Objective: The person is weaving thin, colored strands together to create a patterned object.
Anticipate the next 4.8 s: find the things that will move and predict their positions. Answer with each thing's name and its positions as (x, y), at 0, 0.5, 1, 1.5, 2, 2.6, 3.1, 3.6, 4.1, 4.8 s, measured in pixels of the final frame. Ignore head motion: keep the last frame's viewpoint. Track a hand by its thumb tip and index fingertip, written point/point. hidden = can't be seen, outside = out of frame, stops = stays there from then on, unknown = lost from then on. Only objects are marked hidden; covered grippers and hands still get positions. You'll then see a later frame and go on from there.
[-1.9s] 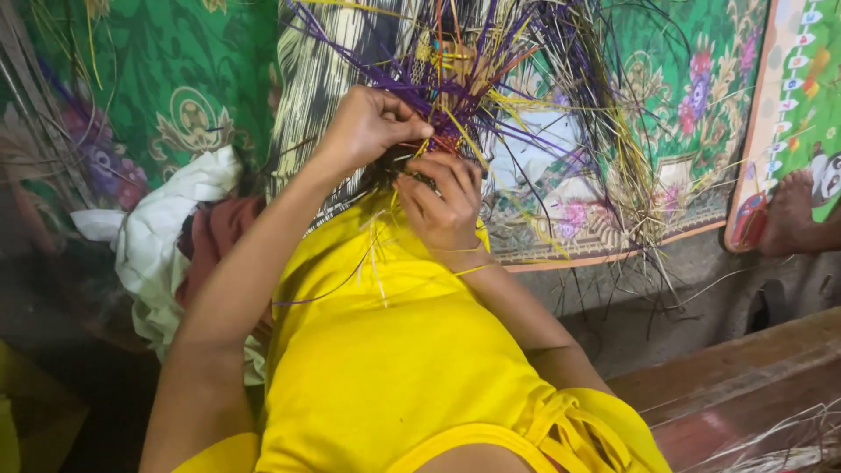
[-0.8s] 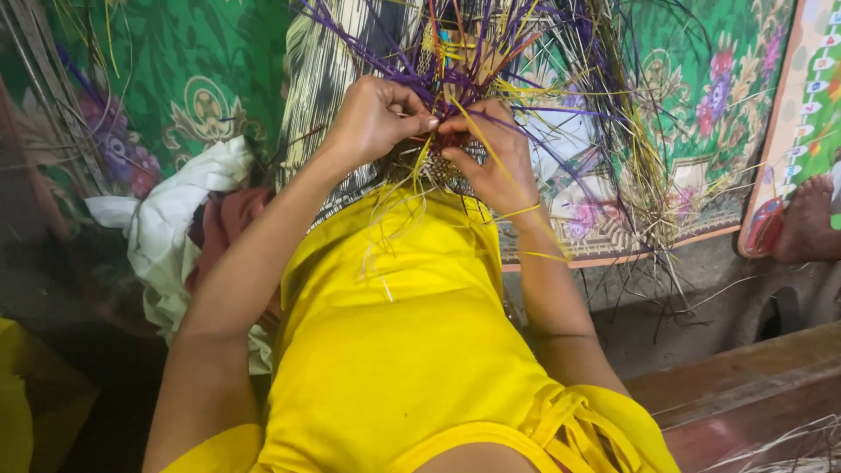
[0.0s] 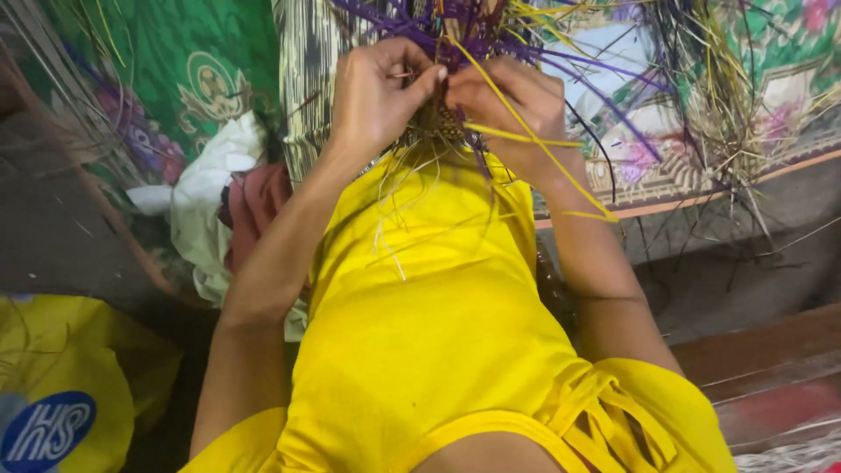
multicolored woven straw piece: (444, 72) (457, 75) (465, 73) (454, 68) (453, 67) (457, 69) (459, 60) (469, 52) (479, 48) (476, 54)
left hand: (440, 68)/(427, 85) (439, 73)/(429, 83) (439, 80)/(437, 78) (437, 79)/(433, 80) (433, 79)/(434, 79) (438, 75)/(434, 78) (439, 79)/(428, 81) (453, 65)/(453, 65) (451, 66)/(452, 61) (453, 59)/(437, 66)
right hand: (479, 86)/(454, 98) (473, 85)/(476, 79) (493, 84)/(479, 82) (463, 84)/(450, 86) (464, 62)/(461, 53) (471, 73)/(472, 50) (464, 71)/(449, 56) (487, 39)/(479, 16) (492, 38)/(496, 34) (512, 61)/(511, 32)

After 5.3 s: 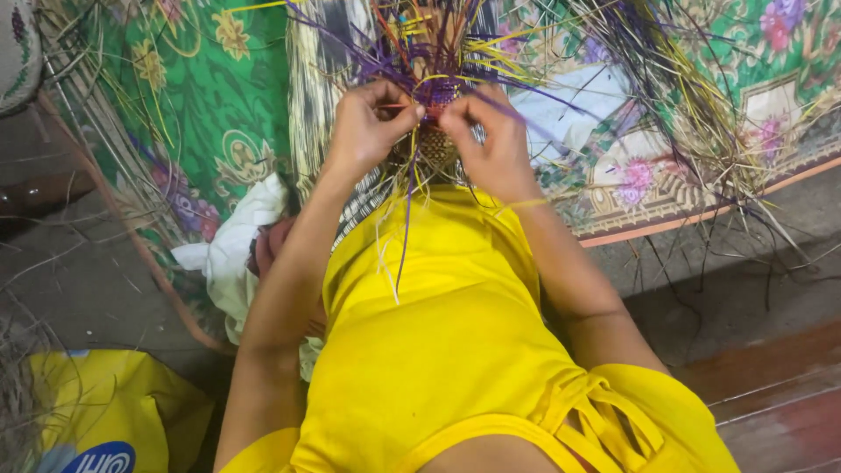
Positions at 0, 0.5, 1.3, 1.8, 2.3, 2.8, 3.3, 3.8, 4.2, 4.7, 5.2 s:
multicolored woven straw piece: (435, 102) (413, 95) (403, 94) (405, 90) (402, 90) (404, 88) (407, 88) (393, 91) (390, 89) (395, 92) (402, 89)
left hand: (421, 109)/(411, 116) (396, 101)/(390, 100) (392, 99)/(381, 105) (394, 101)/(382, 100) (392, 101)/(377, 98) (392, 98)/(383, 95) (395, 92)/(377, 100) (386, 102)/(373, 102) (369, 93)/(366, 96) (375, 91)/(364, 98) (390, 96)/(375, 99)
right hand: (447, 113)/(448, 127) (398, 134)/(393, 125) (430, 77)/(418, 75) (403, 73)/(407, 68) (406, 68)/(406, 65) (400, 112)/(406, 107) (349, 210)/(349, 206) (397, 69)/(399, 65) (397, 108)/(400, 86) (410, 86)/(428, 100) (421, 94)/(429, 87)

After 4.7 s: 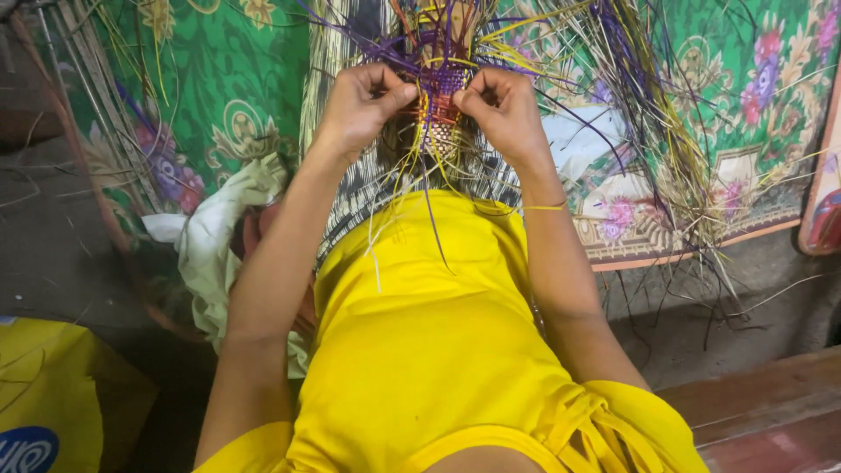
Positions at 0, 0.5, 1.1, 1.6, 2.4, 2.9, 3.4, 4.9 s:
left hand: (417, 91)/(406, 96) (434, 99)/(420, 99) (428, 119)/(420, 120) (440, 108)/(412, 103) (445, 118)/(408, 93) (442, 114)/(418, 94) (436, 110)/(427, 98) unknown
right hand: (455, 93)/(471, 110) (466, 103)/(474, 98) (443, 95)/(449, 94) (446, 84)/(427, 78) (447, 102)/(442, 87) (435, 115)/(440, 95) (440, 114)/(445, 91) (468, 121)/(455, 94)

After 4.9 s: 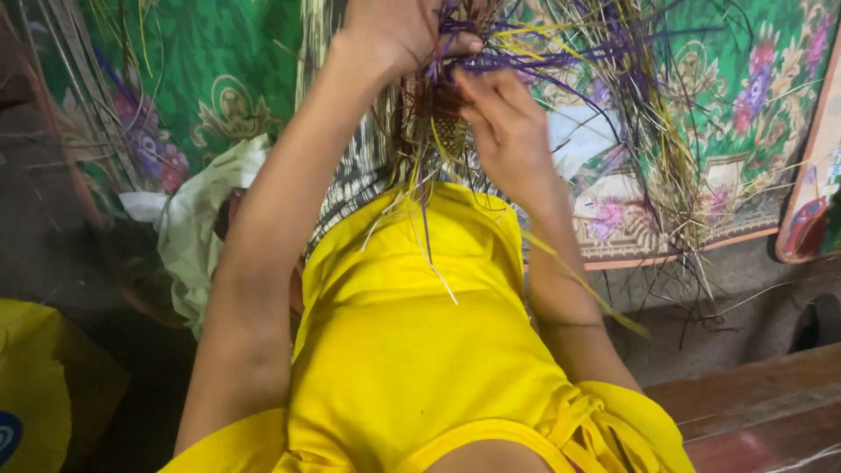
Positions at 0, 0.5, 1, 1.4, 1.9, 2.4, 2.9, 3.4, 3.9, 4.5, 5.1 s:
multicolored woven straw piece: (444, 87) (444, 84) (447, 91) (448, 89) (448, 94) (453, 93) (447, 90) (449, 90) (475, 101) (471, 110) (470, 90)
right hand: (471, 109)/(461, 78) (453, 123)/(428, 104) (456, 185)/(453, 184) (486, 236)/(465, 239) (480, 98)/(460, 90) (483, 110)/(461, 99) (482, 112)/(453, 97) (470, 85)/(446, 71) (487, 111)/(485, 96) (484, 115)/(479, 104) (485, 90)/(477, 93)

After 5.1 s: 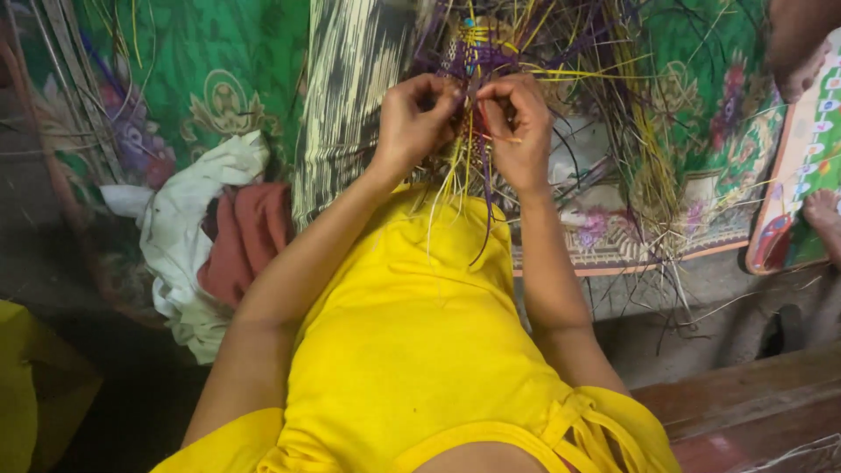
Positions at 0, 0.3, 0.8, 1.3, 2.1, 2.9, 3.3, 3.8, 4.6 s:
left hand: (452, 95)/(459, 102) (451, 97)/(452, 90) (450, 100)/(456, 90) (447, 95)/(451, 92) (449, 94)/(446, 91) (450, 101)/(450, 96) (468, 103)/(470, 88) (463, 101)/(453, 102) (474, 119)/(470, 111)
right hand: (487, 95)/(480, 98) (482, 93)/(476, 89) (478, 86)/(478, 89) (473, 87)/(474, 84) (472, 77)/(475, 80) (474, 90)/(479, 80) (488, 93)/(502, 76) (542, 114)/(558, 108) (513, 85)/(515, 82)

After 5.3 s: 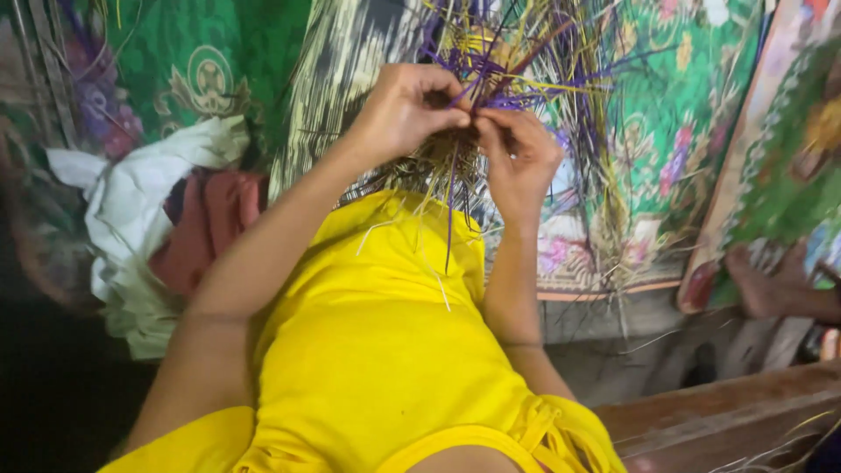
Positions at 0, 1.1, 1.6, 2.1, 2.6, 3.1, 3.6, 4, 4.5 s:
multicolored woven straw piece: (468, 113) (458, 102) (453, 100) (457, 101) (456, 108) (466, 108) (465, 107) (461, 106) (468, 109)
left hand: (463, 117)/(462, 113) (435, 105)/(440, 99) (436, 101)/(440, 92) (446, 95)/(435, 72) (449, 110)/(445, 107) (439, 103)/(445, 96) (462, 109)/(445, 112) (438, 103)/(422, 96) (454, 104)/(447, 106)
right hand: (481, 119)/(481, 114) (473, 116)/(475, 107) (475, 120)/(463, 102) (478, 125)/(462, 103) (472, 132)/(467, 129) (487, 130)/(477, 123) (482, 121)/(480, 122) (485, 113)/(483, 115) (485, 115)/(487, 121)

